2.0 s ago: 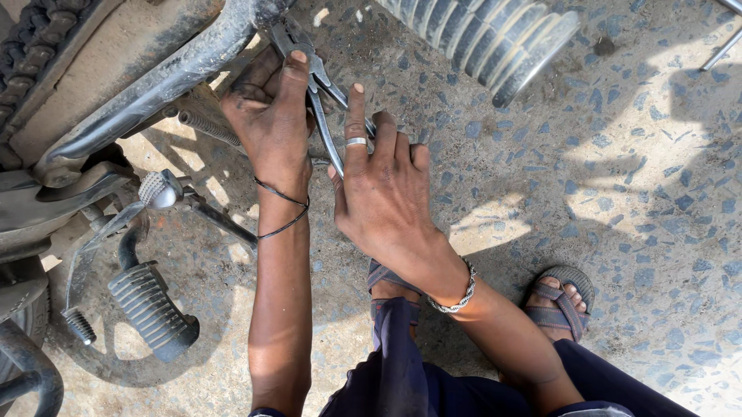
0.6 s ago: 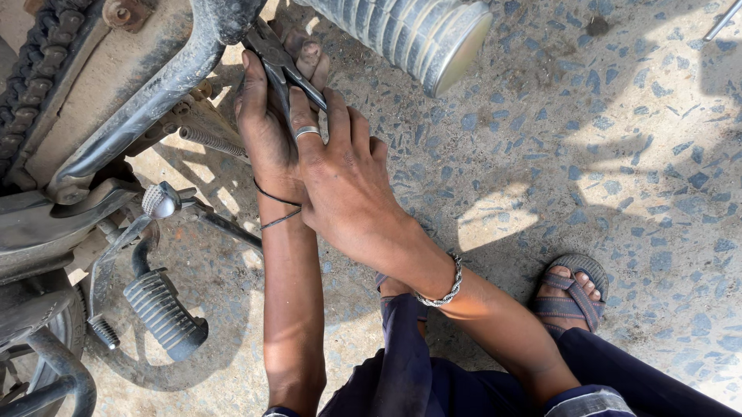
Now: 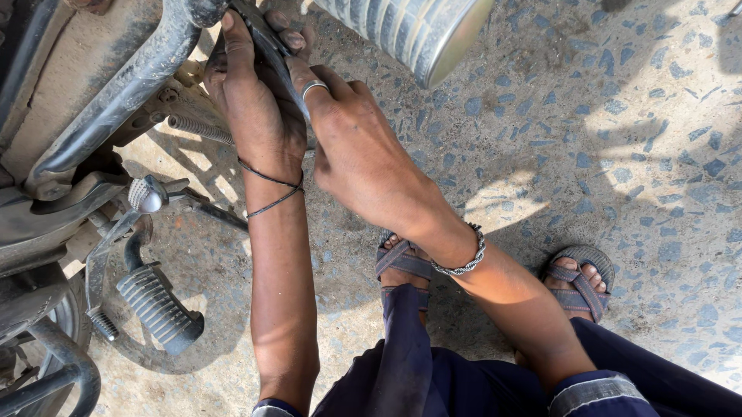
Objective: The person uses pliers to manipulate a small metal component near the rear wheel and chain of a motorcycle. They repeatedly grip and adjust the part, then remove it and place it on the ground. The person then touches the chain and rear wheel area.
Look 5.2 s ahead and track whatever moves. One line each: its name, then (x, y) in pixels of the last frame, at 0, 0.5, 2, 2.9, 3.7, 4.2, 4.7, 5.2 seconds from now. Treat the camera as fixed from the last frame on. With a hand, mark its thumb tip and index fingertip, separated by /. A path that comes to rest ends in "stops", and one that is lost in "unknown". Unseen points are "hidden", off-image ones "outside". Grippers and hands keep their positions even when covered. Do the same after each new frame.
steel pliers with one pink grip: (278, 60) (281, 62) (304, 66) (297, 69) (305, 77) (311, 87) (336, 97) (320, 71)
left hand: (225, 22)/(264, 23) (238, 42)/(276, 47) (258, 19)/(283, 49) (279, 42)/(292, 41) (297, 49)/(285, 27) (297, 65)/(303, 47) (327, 72)/(330, 83) (298, 41)/(313, 36)
right hand: (333, 143)/(298, 51) (331, 160)/(306, 70) (333, 116)/(320, 118) (342, 136)/(339, 128) (338, 141)/(334, 135) (346, 148)/(342, 131) (354, 143)/(368, 152) (340, 117)/(358, 120)

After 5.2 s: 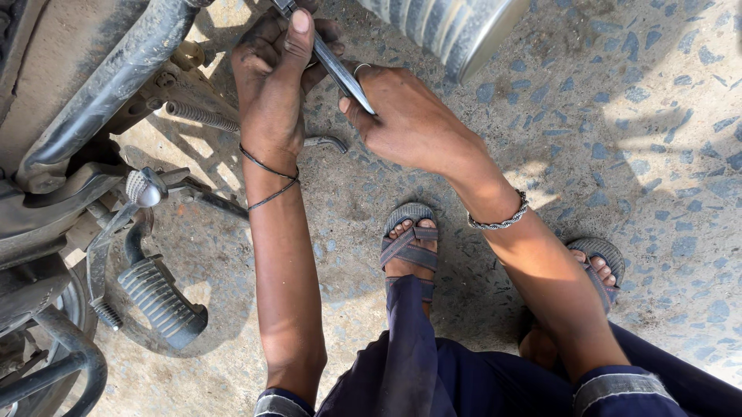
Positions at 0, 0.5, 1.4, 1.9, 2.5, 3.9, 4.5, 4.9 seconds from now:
steel pliers with one pink grip: (325, 56) (323, 59) (318, 56) (321, 54) (309, 42) (310, 89) (321, 54) (305, 48)
left hand: (302, 23)/(317, 18) (299, 18)/(310, 27) (274, 20)/(304, 32) (278, 16)/(305, 25) (260, 8)/(282, 18) (259, 45)/(268, 41) (266, 17)/outside (250, 14)/(286, 2)
right hand: (345, 106)/(364, 108) (346, 113)/(344, 124) (333, 98)/(357, 128) (336, 96)/(360, 125) (307, 67)/(342, 114) (330, 126)/(313, 141) (374, 131)/(383, 61) (355, 137)/(367, 79)

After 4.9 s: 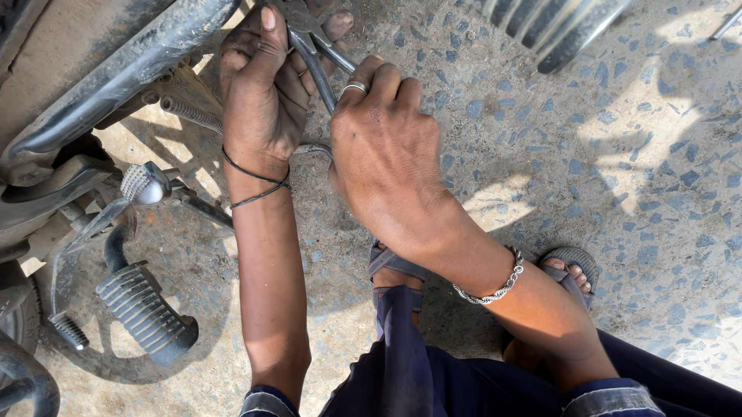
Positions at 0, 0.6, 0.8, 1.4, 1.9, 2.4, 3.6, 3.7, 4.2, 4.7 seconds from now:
steel pliers with one pink grip: (315, 52) (297, 39) (299, 37) (306, 51) (310, 51) (298, 55) (317, 72) (323, 75) (339, 78) (331, 70)
left hand: (263, 14)/(300, 6) (249, 4)/(276, 9) outside/(276, 2) (244, 5)/(231, 14) (253, 3)/(257, 17) (255, 11)/(279, 24) outside/(248, 32) (276, 1)/(274, 26) (303, 19)/outside (298, 7)/outside
right hand: (358, 143)/(375, 87) (338, 129)/(354, 68) (335, 126)/(352, 61) (330, 99)/(340, 80) (336, 105)/(349, 69) (323, 147)/(351, 65) (306, 91)/(303, 92) (320, 111)/(319, 117) (382, 135)/(327, 124) (386, 97)/(315, 118)

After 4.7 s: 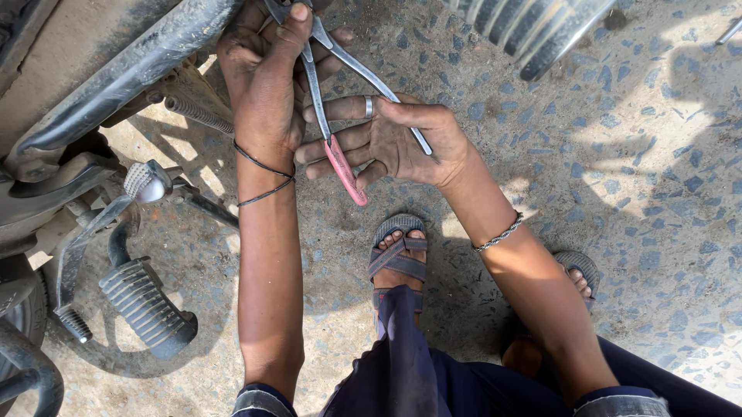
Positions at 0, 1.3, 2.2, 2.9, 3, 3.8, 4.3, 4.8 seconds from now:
steel pliers with one pink grip: (330, 72) (329, 82) (352, 101) (366, 48) (363, 45) (371, 45) (369, 42) (368, 60)
left hand: (299, 11)/outside outside/(313, 32) (297, 17)/(322, 8) outside outside outside (284, 2)/outside (284, 6)/outside
right hand: (384, 99)/(315, 119) (359, 69)/(304, 93) (360, 145)/(348, 154) (374, 90)/(388, 103) (372, 88)/(388, 101) (374, 90)/(387, 97) (374, 77)/(387, 98) (362, 82)/(362, 100)

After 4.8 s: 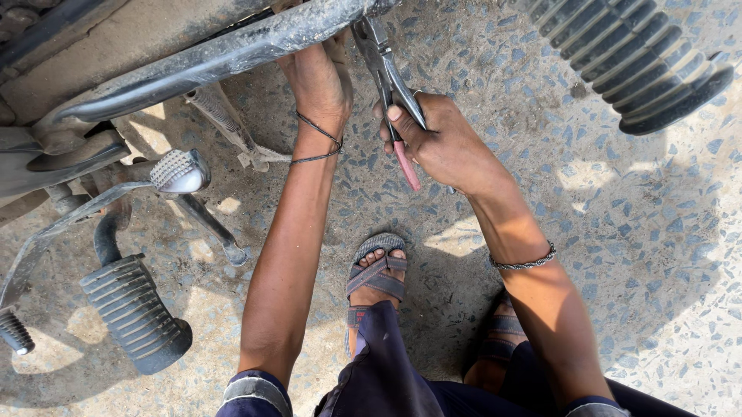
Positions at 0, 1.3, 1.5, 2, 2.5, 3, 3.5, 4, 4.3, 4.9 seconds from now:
steel pliers with one pink grip: (392, 87) (395, 85) (397, 86) (413, 85) (401, 87) (394, 92) (412, 143) (415, 144) (417, 143) (433, 158)
left hand: (305, 20)/(306, 0) (308, 15)/(319, 23) (308, 14)/(321, 27) (303, 13)/(313, 47) (297, 15)/(311, 40) (293, 8)/(306, 13) outside outside outside (237, 35)/(237, 2)
right hand: (387, 106)/(377, 122) (393, 115)/(397, 129) (391, 111)/(397, 131) (403, 109)/(405, 121) (403, 111)/(393, 120) (401, 127)/(376, 116) (414, 169)/(407, 175) (415, 168)/(410, 176) (415, 168)/(412, 178) (381, 144)/(377, 146)

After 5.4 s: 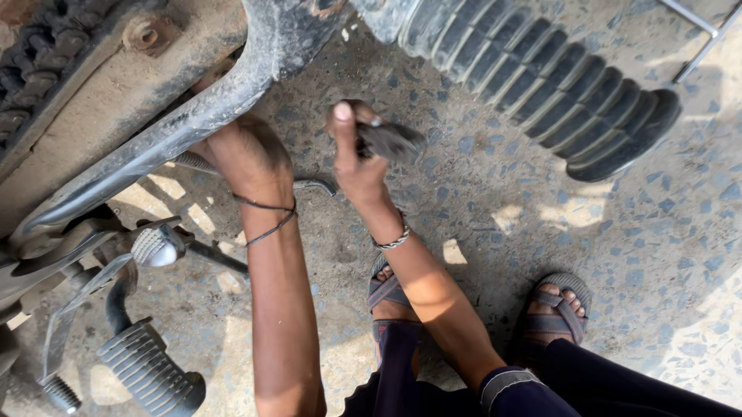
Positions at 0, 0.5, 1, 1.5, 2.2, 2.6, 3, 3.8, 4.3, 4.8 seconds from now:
steel pliers with one pink grip: (385, 139) (379, 146) (287, 60) (319, 64) (300, 86) (353, 120) (330, 77) (311, 71) (325, 89) (403, 118)
black motorcycle drive chain: (41, 72) (41, 72) (41, 72) (41, 72) (41, 72) (41, 72) (41, 72) (41, 72) (201, 148) (167, 161)
left hand: (211, 92)/(196, 82) (218, 77)/(223, 75) (214, 76)/(224, 78) (210, 78)/(202, 70) (196, 75)/(195, 81) (206, 79)/(217, 97) (204, 75)/(219, 108) (208, 92)/(219, 115) (195, 116)/(243, 147) (247, 136)/(232, 143)
right hand: (327, 90)/(326, 113) (313, 76)/(319, 96) (283, 70)/(294, 90) (310, 79)/(319, 107) (309, 107)/(318, 123) (325, 114)/(326, 126) (310, 79)/(320, 105) (300, 78)/(310, 100) (310, 102)/(321, 127) (388, 139)/(390, 159)

